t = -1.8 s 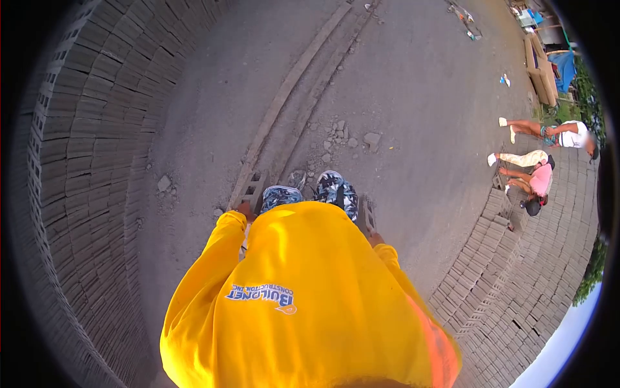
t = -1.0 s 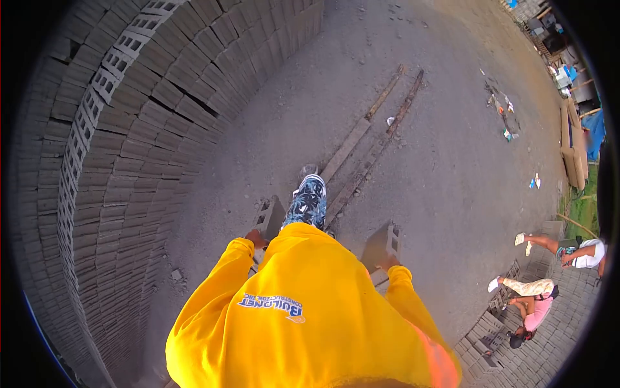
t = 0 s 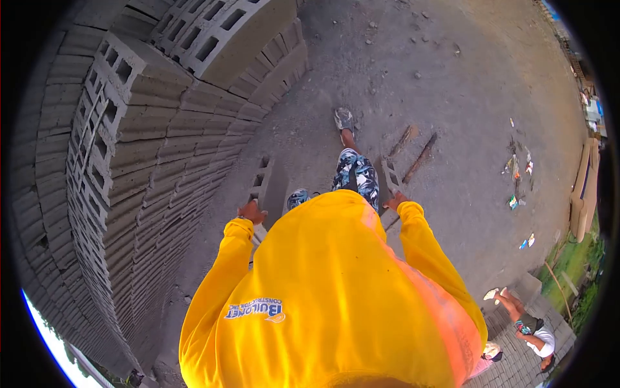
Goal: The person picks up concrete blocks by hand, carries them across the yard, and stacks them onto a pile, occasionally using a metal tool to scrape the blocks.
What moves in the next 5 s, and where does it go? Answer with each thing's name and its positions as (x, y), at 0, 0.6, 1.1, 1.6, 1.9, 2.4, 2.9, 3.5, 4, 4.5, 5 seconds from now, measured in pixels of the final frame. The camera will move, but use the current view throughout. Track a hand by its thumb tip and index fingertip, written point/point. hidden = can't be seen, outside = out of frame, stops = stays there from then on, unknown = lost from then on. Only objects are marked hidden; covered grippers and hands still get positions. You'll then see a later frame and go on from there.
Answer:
gray hollow concrete block: (265, 191) (299, 125) (313, 96) (316, 49) (306, 52) (320, 123) (180, 12) (125, 16) (124, 25) (151, 50) (108, 51)
gray hollow concrete block: (390, 186) (402, 96) (371, 63) (360, 48) (367, 57) (367, 57) hidden hidden hidden hidden hidden
left hand: (267, 215)/(255, 207) (306, 160)/(290, 161) (329, 123)/(310, 123) (347, 80)/(328, 81) (347, 81)/(327, 81) (381, 160)/(358, 161) (299, 75)/(257, 76) (168, 30)/(150, 36) (170, 32)/(152, 39) (173, 45)/(152, 47) (175, 43)/(155, 43)
right hand: (385, 208)/(393, 191) (407, 90)/(407, 81) (369, 46)/(367, 46) (342, 42)/(340, 40) (321, 73)/(318, 70) (331, 138)/(325, 134) (199, 50)/(197, 47) (137, 32)/(137, 30) (136, 38)/(132, 36) (141, 41)/(134, 39) (102, 129)/(97, 124)

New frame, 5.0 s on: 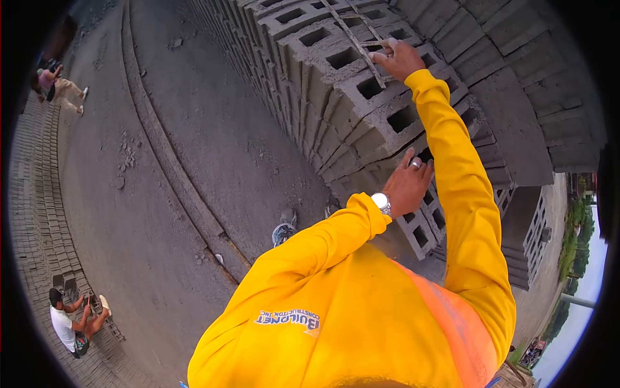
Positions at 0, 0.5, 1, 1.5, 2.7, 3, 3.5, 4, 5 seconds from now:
gray hollow concrete block: (463, 126) (456, 140) stops
ladder-shaped metal scraping tool: (356, 34) (357, 27) (355, 24) (368, 47) (476, 135) (487, 131) (479, 129) (484, 131) (487, 130)
left hand: (420, 188)/(434, 166) (439, 199)/(446, 176) (428, 191)/(441, 171) (428, 188)/(433, 167) stops
right hand: (374, 54)/(386, 45) (361, 52)/(368, 44) (371, 56)/(371, 39) (388, 80)/(389, 71) (478, 162)/(477, 145) (489, 151)/(488, 140) (485, 153)/(483, 142) (487, 153)/(484, 142) (488, 149)/(487, 140)

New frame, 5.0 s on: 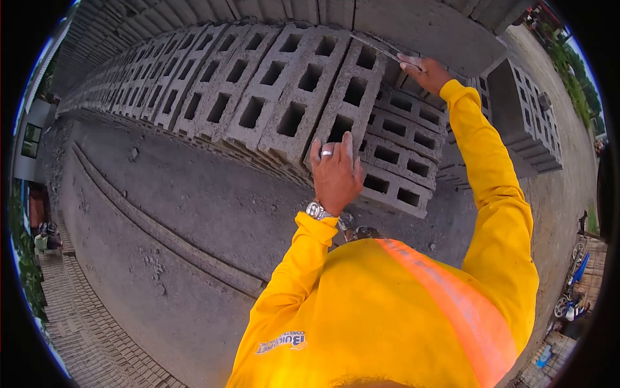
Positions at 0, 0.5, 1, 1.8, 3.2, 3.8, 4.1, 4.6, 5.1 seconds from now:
ladder-shaped metal scraping tool: (387, 50) (399, 55) (396, 59) (408, 119) (459, 144) (279, 86) (261, 113) stops
left hand: (358, 160)/(348, 133) (358, 162)/(348, 135) (359, 161)/(350, 134) (362, 159)/(355, 132) (362, 158)/(356, 133) (308, 240)/(308, 229) (306, 262)/(306, 259) (410, 268)/(407, 264) (418, 266)/(412, 253)
right hand: (404, 67)/(400, 58) (417, 76)/(414, 69) (417, 82)/(413, 72) (422, 111)/(419, 121) (470, 149)/(467, 140) (262, 172)/(268, 137) (360, 259)/(363, 253) (387, 351)/(384, 352) (405, 366)/(399, 368)

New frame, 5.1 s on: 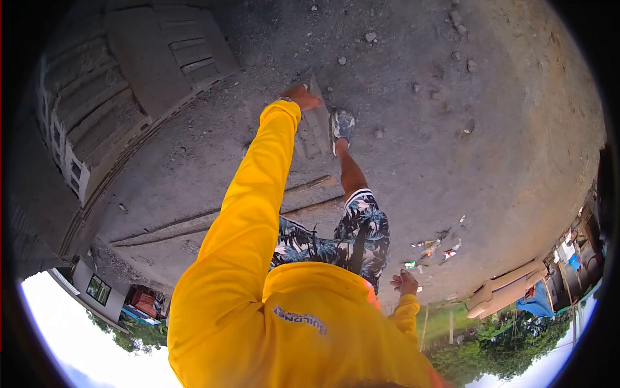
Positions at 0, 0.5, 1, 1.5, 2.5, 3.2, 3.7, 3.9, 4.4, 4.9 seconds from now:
gray hollow concrete block: (310, 121) (283, 157) (206, 252) (140, 309) hidden hidden hidden hidden hidden hidden
ladder-shaped metal scraping tool: (47, 242) (47, 242) (47, 242) (47, 242) (47, 242) (47, 242) (36, 251) (31, 252) hidden hidden
left hand: (319, 103)/(302, 87) (280, 198)/(276, 166) (199, 306)/(196, 289) (173, 350)/(154, 342) unknown
right hand: (403, 268)/(400, 268) (331, 161)/(339, 147) (206, 236)/(208, 209) (129, 304)/(128, 297) unknown

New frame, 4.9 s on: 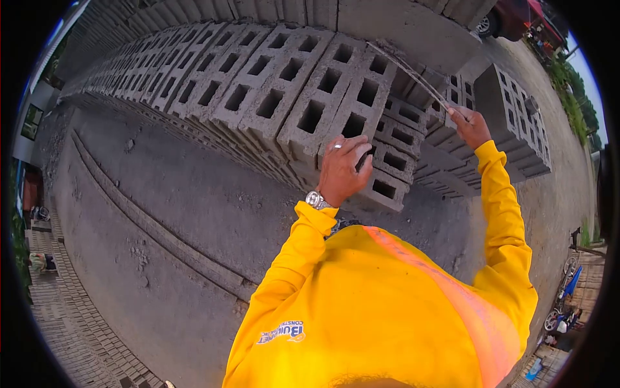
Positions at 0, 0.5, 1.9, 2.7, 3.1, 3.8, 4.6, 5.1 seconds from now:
ladder-shaped metal scraping tool: (415, 78) (395, 84) (421, 88) (435, 123) (409, 133) (416, 131) (406, 81) (222, 86)
left hand: (369, 160)/(368, 146) (373, 162)/(370, 145) (372, 163)/(371, 147) (375, 160)/(376, 146) (378, 157)/(378, 144) (377, 156)/(378, 144) (350, 157)/(349, 148) (200, 238)/(199, 229)
right hand: (451, 111)/(448, 110) (426, 123)/(423, 113) (443, 128)/(444, 125) (448, 159)/(443, 155) (419, 158)/(412, 156) (421, 154)/(414, 154) (425, 143)/(424, 133) (198, 148)/(201, 133)

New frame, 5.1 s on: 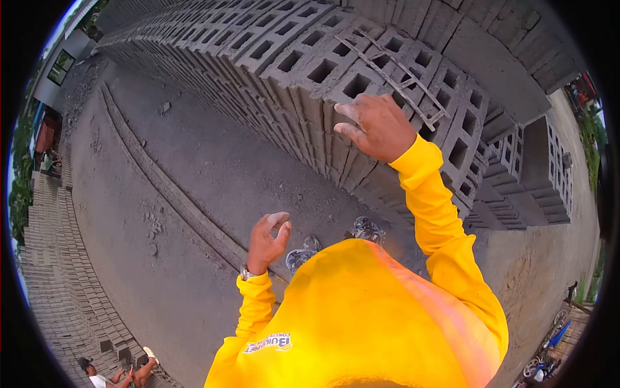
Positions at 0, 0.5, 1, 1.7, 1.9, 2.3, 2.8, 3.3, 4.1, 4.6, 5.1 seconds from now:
left hand: (288, 226)/(286, 216) (206, 202)/(207, 198) (148, 206)/(151, 211) (103, 153)/(106, 155) (101, 137)/(103, 138) (109, 134)/(111, 137) (96, 105)/(98, 106) (97, 90)/(98, 91) (93, 79)/(94, 80) stops
right hand: (343, 127)/(346, 112) (126, 244)/(126, 239) (77, 154)/(76, 156) (74, 94)/(74, 93) (89, 88)/(90, 86) (95, 89)/(96, 89) (124, 74)/(124, 75) (117, 65)/(119, 66) (99, 61)/(100, 62) (95, 58)/(95, 59) (91, 59)/(92, 60)

